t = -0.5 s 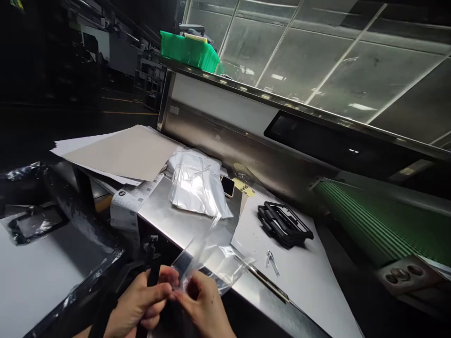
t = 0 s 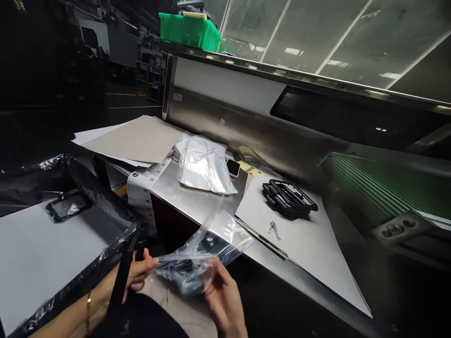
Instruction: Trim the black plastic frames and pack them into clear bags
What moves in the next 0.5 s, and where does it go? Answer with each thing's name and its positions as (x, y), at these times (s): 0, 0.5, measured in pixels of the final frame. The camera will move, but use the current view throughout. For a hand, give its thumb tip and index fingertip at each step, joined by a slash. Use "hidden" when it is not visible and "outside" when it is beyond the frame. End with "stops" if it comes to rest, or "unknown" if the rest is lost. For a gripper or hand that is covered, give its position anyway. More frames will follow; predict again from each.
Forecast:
black plastic frame: (127, 286) (156, 306)
left hand: (164, 255)/(146, 263) (160, 261)/(163, 243)
right hand: (205, 255)/(195, 267) (210, 251)/(201, 256)

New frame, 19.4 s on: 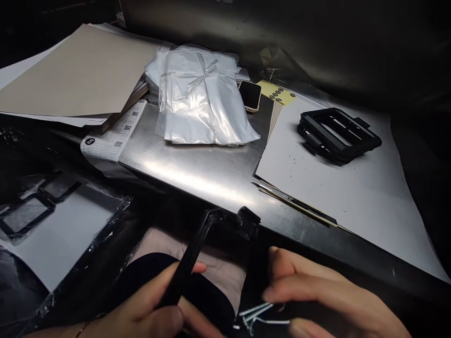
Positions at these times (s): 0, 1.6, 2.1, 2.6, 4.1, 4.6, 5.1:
black plastic frame: (211, 272) (212, 268) (202, 276) (200, 279) (196, 282) (194, 284) (196, 286)
metal nail clipper: (259, 315) (322, 195) stops
cream-handled craft knife: (297, 205) (268, 260) (245, 279) (241, 280) hidden (239, 287) (240, 288)
left hand: (183, 296)/(208, 264) (204, 281)/(219, 278) (184, 301)/(201, 300) (176, 309)/(198, 302) (172, 310)/(189, 302) (172, 320)/(191, 308) (167, 315)/(188, 307)
right hand: (302, 293)/(282, 272) (270, 256)/(253, 245) (275, 330)/(252, 257) (283, 321)/(248, 260) unknown

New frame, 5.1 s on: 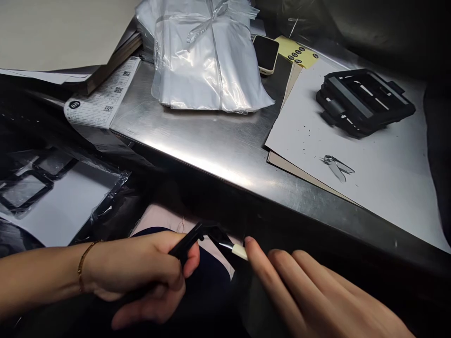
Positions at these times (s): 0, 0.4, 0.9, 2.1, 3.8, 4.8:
black plastic frame: (197, 253) (196, 243) (200, 230) (195, 235) (190, 235) (191, 234)
cream-handled craft knife: (247, 255) (323, 186) (342, 167) (342, 167) (244, 236) (239, 233)
left hand: (168, 280)/(189, 273) (173, 258)/(187, 249) (190, 254)/(199, 249) (182, 259)/(190, 253) (180, 258)/(189, 250) (179, 262)/(191, 253)
right hand: (282, 278)/(244, 242) (305, 190)/(291, 181) (271, 221)/(252, 214) (241, 217)/(229, 216) (277, 249)/(247, 217) (273, 251)/(242, 216)

